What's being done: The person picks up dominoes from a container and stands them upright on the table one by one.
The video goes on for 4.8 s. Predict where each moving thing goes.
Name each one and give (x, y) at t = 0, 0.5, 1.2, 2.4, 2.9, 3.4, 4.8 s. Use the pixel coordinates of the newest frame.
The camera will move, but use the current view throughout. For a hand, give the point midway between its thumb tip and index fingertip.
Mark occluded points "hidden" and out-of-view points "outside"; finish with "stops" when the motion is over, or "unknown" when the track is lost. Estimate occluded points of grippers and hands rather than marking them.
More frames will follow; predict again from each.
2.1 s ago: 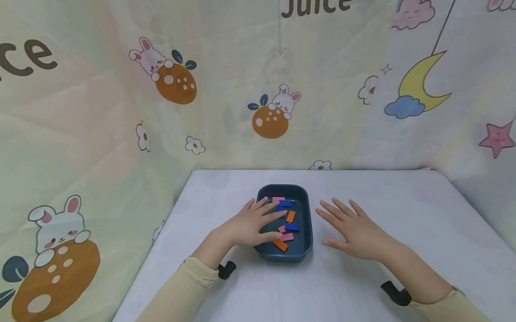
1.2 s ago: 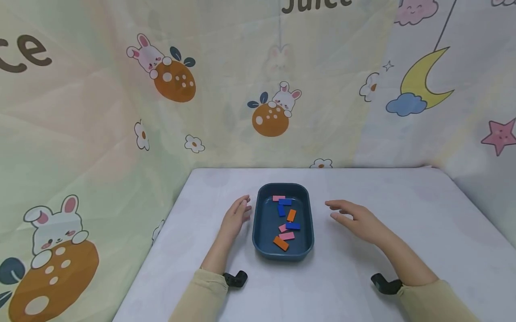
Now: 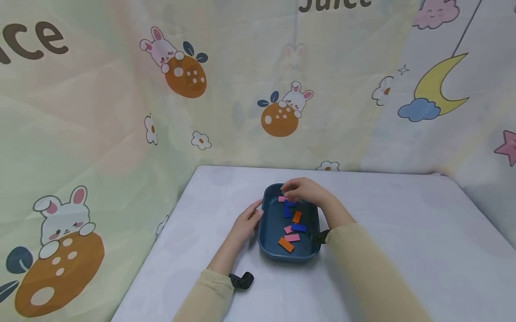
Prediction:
blue domino: (290, 204) (286, 204) (280, 205) (280, 207) (280, 204) (287, 193) (342, 218)
right hand: (285, 193) (282, 202) (280, 206) (280, 207) (280, 206) (289, 194) (348, 218)

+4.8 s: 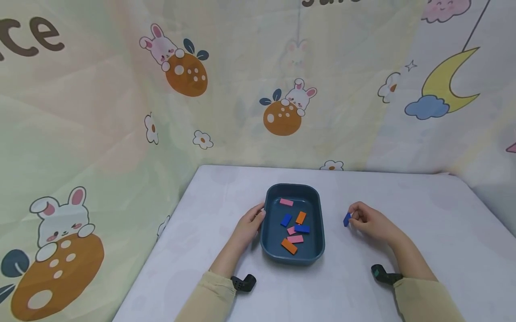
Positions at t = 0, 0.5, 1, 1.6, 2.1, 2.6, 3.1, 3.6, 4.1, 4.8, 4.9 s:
pink domino: (286, 202) (286, 202) (286, 202) (286, 202) (286, 202) (286, 202) (286, 202) (280, 206) (279, 206) (282, 193) (286, 191)
right hand: (353, 219) (353, 219) (352, 219) (352, 212) (327, 190) (289, 195) (282, 202) (280, 207) (281, 208) (284, 195) (286, 193)

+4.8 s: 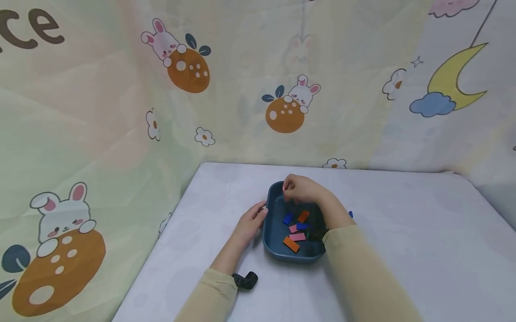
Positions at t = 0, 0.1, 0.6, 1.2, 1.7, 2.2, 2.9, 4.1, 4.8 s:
pink domino: (285, 191) (288, 189) (313, 189) (356, 202) (364, 216) stops
right hand: (286, 193) (289, 191) (316, 190) (358, 202) (367, 216) (367, 219) (368, 219) (321, 191) (286, 207)

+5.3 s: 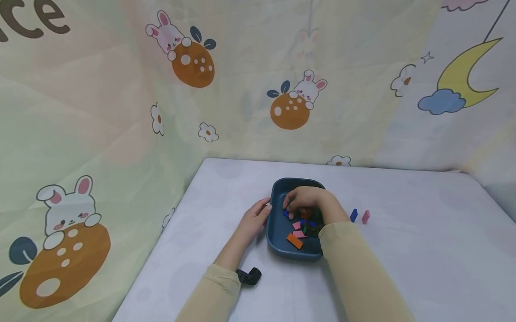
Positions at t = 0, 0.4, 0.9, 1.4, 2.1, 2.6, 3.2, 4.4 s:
blue domino: (287, 214) (286, 212) (289, 213) (287, 212) (284, 208) (285, 197) (312, 189) (379, 209)
right hand: (289, 211) (287, 211) (290, 215) (288, 215) (287, 212) (290, 201) (314, 192) (382, 209)

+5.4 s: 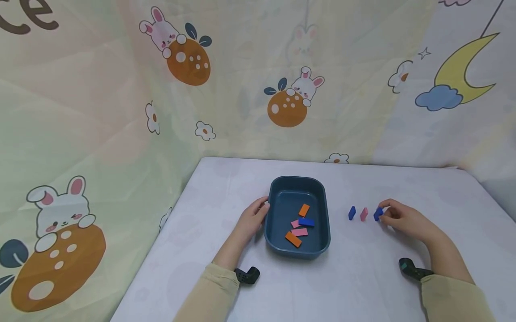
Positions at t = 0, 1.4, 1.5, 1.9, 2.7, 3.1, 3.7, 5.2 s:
blue domino: (306, 222) (306, 222) (306, 222) (306, 222) hidden hidden hidden (291, 189)
right hand: (381, 215) (350, 195) (341, 196) (300, 203) (289, 213) (284, 209) (288, 212) (292, 192)

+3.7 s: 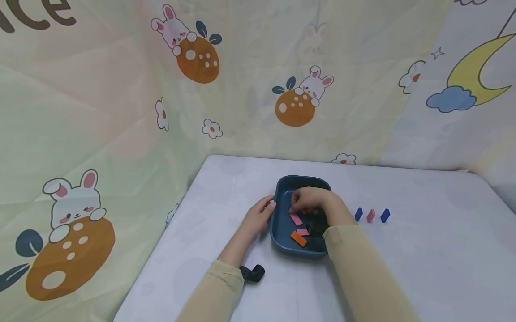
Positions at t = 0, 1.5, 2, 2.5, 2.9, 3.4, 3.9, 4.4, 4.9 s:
blue domino: hidden (297, 189) (321, 183) (358, 191) (385, 200) (402, 213) stops
right hand: (294, 212) (299, 191) (323, 186) (361, 192) (390, 200) (406, 212) stops

